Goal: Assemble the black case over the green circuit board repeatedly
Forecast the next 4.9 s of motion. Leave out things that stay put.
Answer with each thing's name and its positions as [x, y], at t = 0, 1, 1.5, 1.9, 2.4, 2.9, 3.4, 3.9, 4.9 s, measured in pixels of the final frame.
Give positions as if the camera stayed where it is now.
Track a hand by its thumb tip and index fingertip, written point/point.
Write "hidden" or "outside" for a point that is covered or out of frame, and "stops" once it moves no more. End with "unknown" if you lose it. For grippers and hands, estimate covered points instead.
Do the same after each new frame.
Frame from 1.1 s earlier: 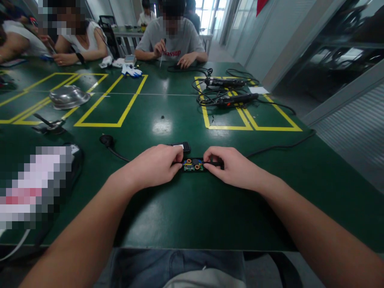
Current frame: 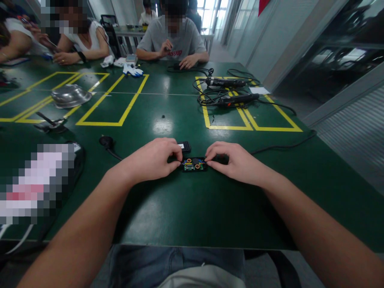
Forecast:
black case cover with white label: [184, 146] [195, 161] [195, 161] [195, 157] [182, 147] stops
left hand: [178, 163]/[181, 163] [192, 170]/[196, 160] [193, 170]/[196, 161] [193, 161]/[195, 156] [182, 152]/[180, 147] [182, 164]/[179, 168] [176, 165]/[176, 169] [176, 152]/[174, 144] [176, 147]/[185, 134]
right hand: [207, 162]/[208, 165] [202, 170]/[199, 161] [203, 169]/[200, 161] [200, 167]/[205, 160] [204, 165]/[205, 164] [204, 165]/[205, 165] [207, 164]/[207, 167] [205, 164]/[208, 162] [204, 166]/[204, 162]

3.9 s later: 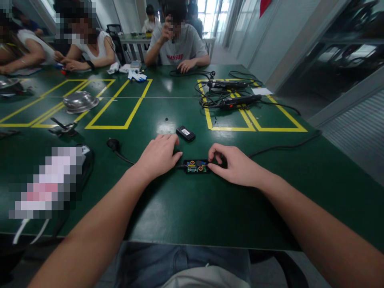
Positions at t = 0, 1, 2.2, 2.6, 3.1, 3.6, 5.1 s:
black case cover with white label: [185, 134] [185, 146] [198, 164] stops
left hand: [180, 153]/[177, 146] [179, 148]/[188, 136] [196, 171]/[199, 163] stops
right hand: [208, 165]/[211, 163] [207, 167]/[207, 163] [203, 173]/[204, 164] stops

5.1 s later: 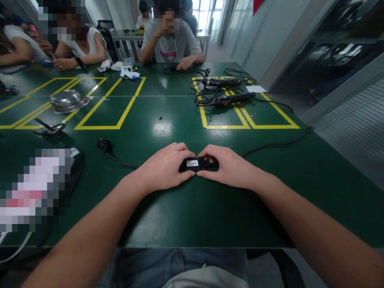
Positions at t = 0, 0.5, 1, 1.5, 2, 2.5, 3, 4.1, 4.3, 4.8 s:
black case cover with white label: [193, 163] [193, 163] [193, 164] [193, 164] [193, 164] [191, 152] [179, 149] stops
left hand: [192, 172]/[193, 164] [192, 173]/[194, 164] [192, 173]/[193, 163] [192, 173]/[192, 164] [192, 172]/[192, 163] [189, 161]/[191, 149] [177, 155]/[180, 147] [179, 166]/[177, 170] [177, 163]/[176, 167] [174, 166]/[174, 169]
right hand: [199, 174]/[198, 164] [198, 173]/[198, 163] [198, 173]/[198, 164] [198, 173]/[198, 164] [198, 173]/[199, 164] [199, 170]/[199, 147] [207, 166]/[207, 166] [205, 166]/[204, 166] [207, 163]/[205, 164] [207, 166]/[207, 167]

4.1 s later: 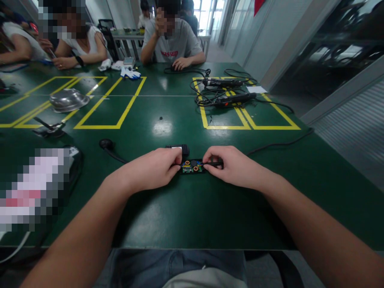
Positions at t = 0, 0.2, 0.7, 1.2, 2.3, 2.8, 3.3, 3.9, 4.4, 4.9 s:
black case cover with white label: [181, 150] [181, 150] [181, 150] [181, 150] [193, 164] [193, 164] [194, 164] [193, 165] [194, 165] [191, 156]
left hand: [179, 166]/[176, 170] [177, 164]/[176, 167] [174, 166]/[174, 169] [171, 167]/[174, 171] [193, 169]/[199, 161] [194, 171]/[197, 163] [194, 171]/[195, 163] [194, 173]/[195, 164] [194, 173]/[194, 165] [193, 160]/[196, 153]
right hand: [205, 166]/[204, 166] [207, 164]/[205, 165] [207, 167]/[207, 168] [207, 166]/[207, 169] [216, 171]/[198, 156] [200, 173]/[198, 164] [199, 173]/[198, 165] [200, 173]/[200, 165] [201, 172]/[200, 164] [199, 174]/[203, 153]

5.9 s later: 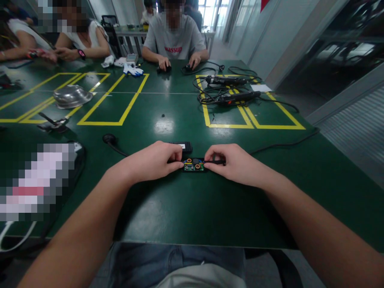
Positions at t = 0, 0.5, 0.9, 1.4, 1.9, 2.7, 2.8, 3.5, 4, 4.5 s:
black case cover with white label: [184, 147] [184, 147] [184, 147] [182, 147] [195, 160] [195, 159] [195, 158] [183, 143] stops
left hand: [181, 165]/[175, 167] [175, 162]/[176, 164] [174, 162]/[176, 164] [180, 151]/[186, 142] [192, 166]/[199, 157] [192, 168]/[196, 157] [192, 167]/[196, 157] [179, 149]/[177, 145] [182, 166]/[179, 167] [176, 164]/[178, 168]
right hand: [204, 164]/[206, 164] [209, 163]/[208, 164] [208, 163]/[209, 166] [208, 163]/[209, 164] [208, 170]/[198, 149] [202, 167]/[200, 159] [201, 167]/[199, 160] [204, 164]/[205, 158] [204, 164]/[206, 165] [209, 164]/[207, 164]

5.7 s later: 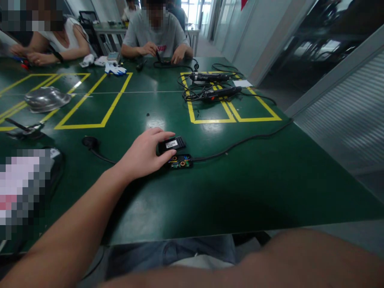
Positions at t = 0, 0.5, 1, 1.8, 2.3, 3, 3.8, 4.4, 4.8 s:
black case cover with white label: [172, 144] [182, 159] [182, 158] [183, 160] [178, 145] [172, 146] stops
left hand: [176, 151]/[176, 138] [182, 164]/[188, 150] [182, 166]/[187, 156] [182, 167]/[185, 158] [178, 152]/[175, 144] [169, 167]/[167, 166] [163, 165]/[160, 167] [163, 164]/[161, 168] [167, 151]/[171, 135]

